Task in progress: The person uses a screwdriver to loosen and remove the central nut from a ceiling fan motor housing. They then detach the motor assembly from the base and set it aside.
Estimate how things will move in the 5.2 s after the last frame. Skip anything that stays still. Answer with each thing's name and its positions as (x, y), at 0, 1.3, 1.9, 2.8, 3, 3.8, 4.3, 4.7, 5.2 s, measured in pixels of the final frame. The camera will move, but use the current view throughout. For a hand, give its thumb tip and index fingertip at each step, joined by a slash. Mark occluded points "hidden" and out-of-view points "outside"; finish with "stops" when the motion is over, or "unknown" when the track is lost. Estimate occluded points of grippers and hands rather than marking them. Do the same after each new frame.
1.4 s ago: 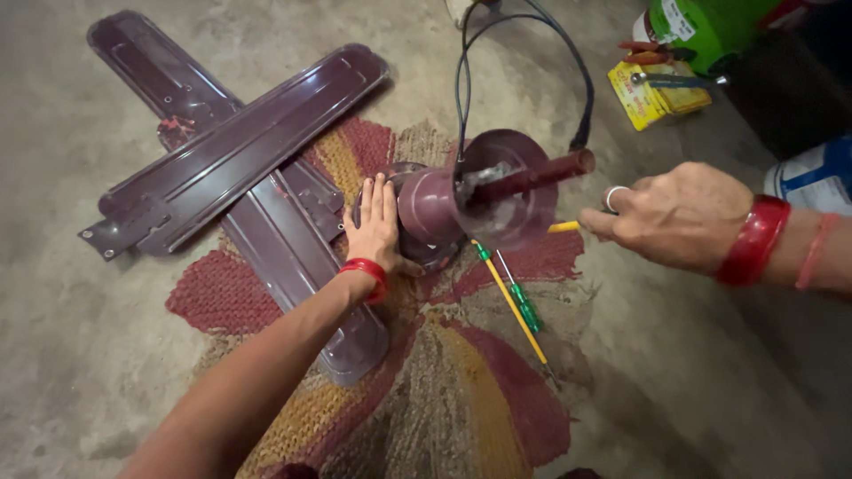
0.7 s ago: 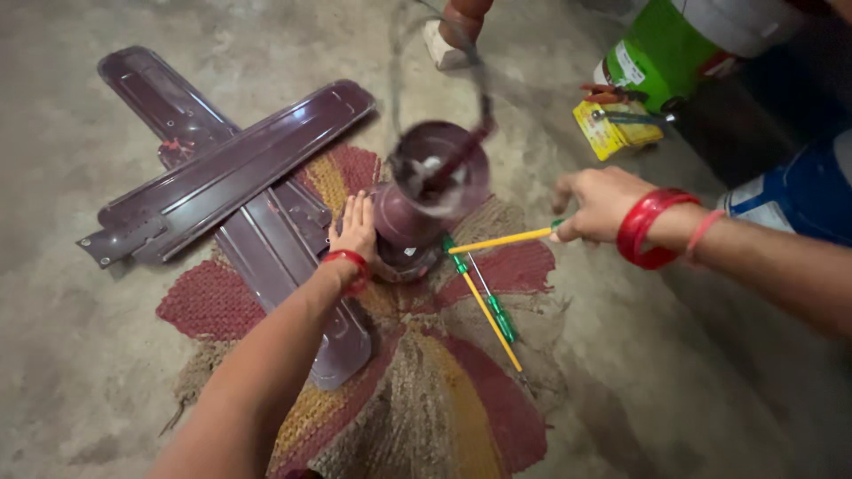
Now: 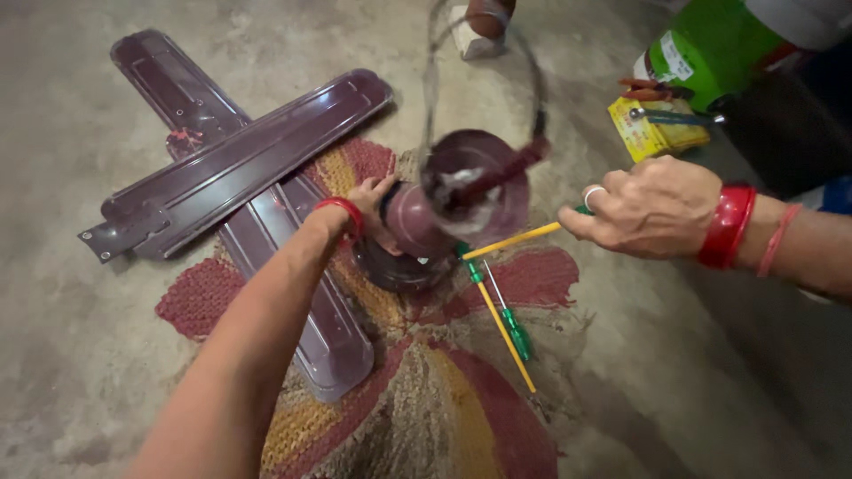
maroon ceiling fan motor with downrod and canopies: (423, 217) (432, 224) (403, 217) (405, 227) stops
long yellow screwdriver with green handle: (530, 236) (545, 257) (587, 292) (568, 307) (567, 301) (540, 316) (549, 298) stops
left hand: (392, 254)/(393, 176) (404, 261)/(365, 179) (386, 256)/(341, 249) (353, 237)/(345, 249) (358, 255)/(341, 247) (381, 263)/(340, 249) (382, 265)/(342, 246) (382, 261)/(344, 249) (375, 259)/(344, 248)
right hand: (602, 218)/(563, 204) (577, 247)/(588, 266) (625, 311)/(625, 279) (623, 333)/(619, 305) (619, 323)/(614, 297) (597, 340)/(594, 314) (604, 323)/(599, 299) (599, 325)/(596, 301) (598, 329)/(598, 303)

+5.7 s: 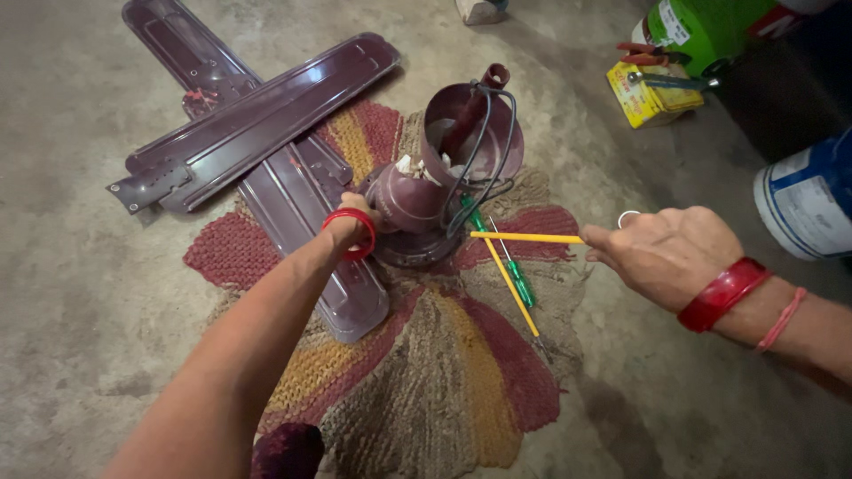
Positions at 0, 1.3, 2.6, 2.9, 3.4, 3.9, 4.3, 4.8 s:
maroon ceiling fan motor with downrod and canopies: (411, 193) (417, 196) (438, 206) (434, 206) (428, 202) (428, 199) (432, 202) (435, 204)
long yellow screwdriver with green handle: (546, 238) (561, 245) (531, 229) (529, 234) (544, 235) (536, 227) stops
left hand: (376, 212)/(356, 212) (387, 223)/(356, 210) (403, 232)/(358, 198) (404, 232)/(357, 195) (393, 225)/(353, 194) (400, 229)/(351, 193) (401, 230)/(355, 192) (391, 217)/(355, 192)
right hand: (594, 256)/(595, 238) (604, 253)/(605, 252) (587, 243)/(582, 228) (565, 229)/(573, 231) (570, 221)/(601, 242) (605, 237)/(586, 212) (631, 228)/(572, 214) (635, 234)/(574, 218)

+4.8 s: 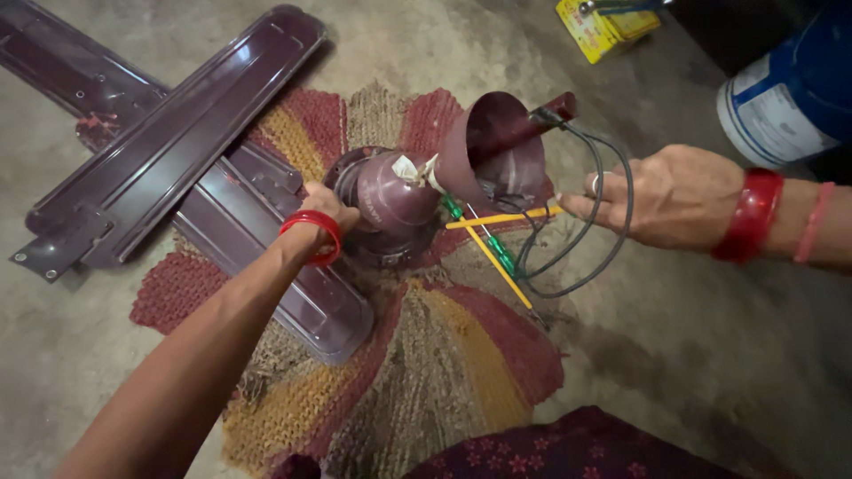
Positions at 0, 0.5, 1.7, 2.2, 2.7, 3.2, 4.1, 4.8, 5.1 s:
right hand: (626, 202)/(559, 195) (601, 209)/(553, 187) (579, 199)/(589, 214) (590, 193)/(598, 179) (618, 218)/(563, 199) (603, 216)/(571, 194) (543, 213)/(548, 198) (567, 214)/(589, 230) (569, 206)/(603, 226)

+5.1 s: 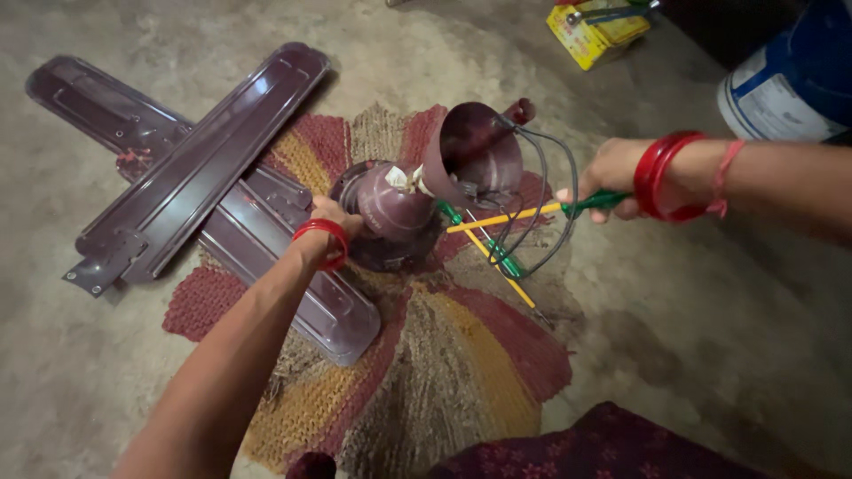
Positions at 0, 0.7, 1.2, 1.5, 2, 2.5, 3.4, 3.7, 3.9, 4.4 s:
maroon ceiling fan motor with downrod and canopies: (395, 201) (374, 192) (390, 198) (387, 209) (394, 199) stops
long yellow screwdriver with green handle: (519, 214) (514, 213) (526, 226) (520, 206) (511, 170) (515, 178) (509, 182) (510, 191) (512, 186) (497, 205)
left hand: (366, 221)/(321, 207) (343, 233)/(325, 233) (388, 228)/(367, 207) (489, 226)/(461, 185) (522, 158)/(515, 157) (533, 185)/(536, 184) (536, 204)/(527, 207) (539, 211)/(530, 213) (542, 198)/(547, 188) (502, 220)/(501, 205)
right hand: (556, 196)/(591, 213) (556, 158)/(550, 151) (536, 113)/(523, 120) (496, 105)/(488, 133) (502, 134)/(479, 131) (579, 176)/(565, 168) (554, 184)/(553, 176) (546, 181)/(552, 179) (542, 187)/(555, 177) (532, 201)/(555, 175)

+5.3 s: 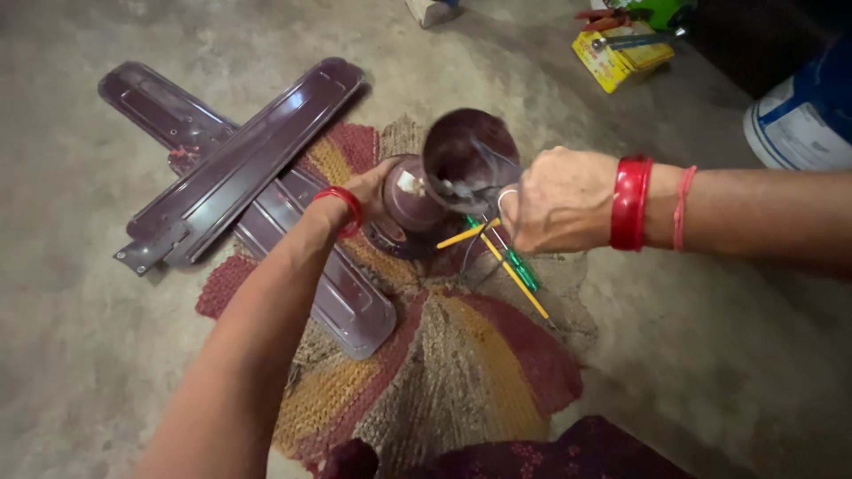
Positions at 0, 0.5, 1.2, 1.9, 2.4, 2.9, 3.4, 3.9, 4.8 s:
maroon ceiling fan motor with downrod and canopies: (421, 194) (421, 192) (424, 192) (417, 193) (418, 195) (403, 197) (404, 192) (406, 190) (419, 195)
long yellow screwdriver with green handle: (477, 230) (475, 223) (482, 221) (502, 222) (524, 219) (526, 191) (532, 193) (534, 188) (519, 205)
left hand: (396, 238)/(405, 158) (399, 227)/(398, 150) (391, 214)/(377, 147) (395, 219)/(363, 156) (398, 221)/(359, 161) (386, 227)/(335, 189) (394, 231)/(331, 191) (398, 231)/(333, 187) (390, 232)/(341, 179)
right hand: (538, 216)/(550, 197) (538, 229)/(540, 213) (526, 214)/(529, 208) (538, 221)/(570, 213) (560, 211)/(604, 217) (553, 111)/(576, 113) (555, 162)/(586, 129) (610, 148)/(605, 151) (569, 213)/(554, 180)

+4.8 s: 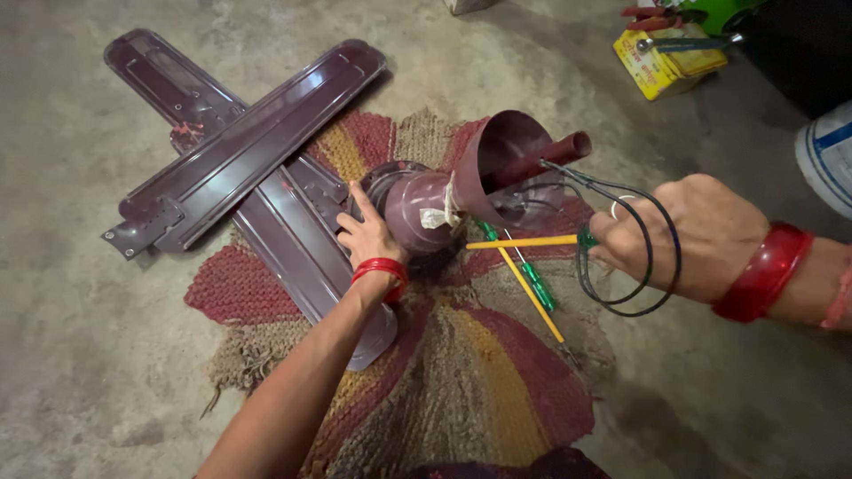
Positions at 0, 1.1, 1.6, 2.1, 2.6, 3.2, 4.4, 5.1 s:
maroon ceiling fan motor with downrod and canopies: (429, 209) (428, 207) (426, 204) (427, 205) (429, 207) (405, 185) (423, 189) (422, 194)
long yellow screwdriver with green handle: (539, 241) (559, 241) (556, 246) (548, 243) (549, 247) (608, 243) (611, 267) (598, 263)
left hand: (395, 244)/(346, 184) (396, 244)/(348, 185) (399, 242)/(344, 183) (399, 247)/(346, 185) (390, 244)/(344, 184) (409, 234)/(329, 215) (431, 272)/(363, 198) (422, 258)/(366, 203)
right hand: (597, 257)/(583, 216) (626, 233)/(647, 247) (652, 227)/(623, 215) (650, 224)/(621, 217) (602, 248)/(629, 258) (672, 272)/(671, 249) (670, 297)/(658, 271) (653, 291)/(646, 270)

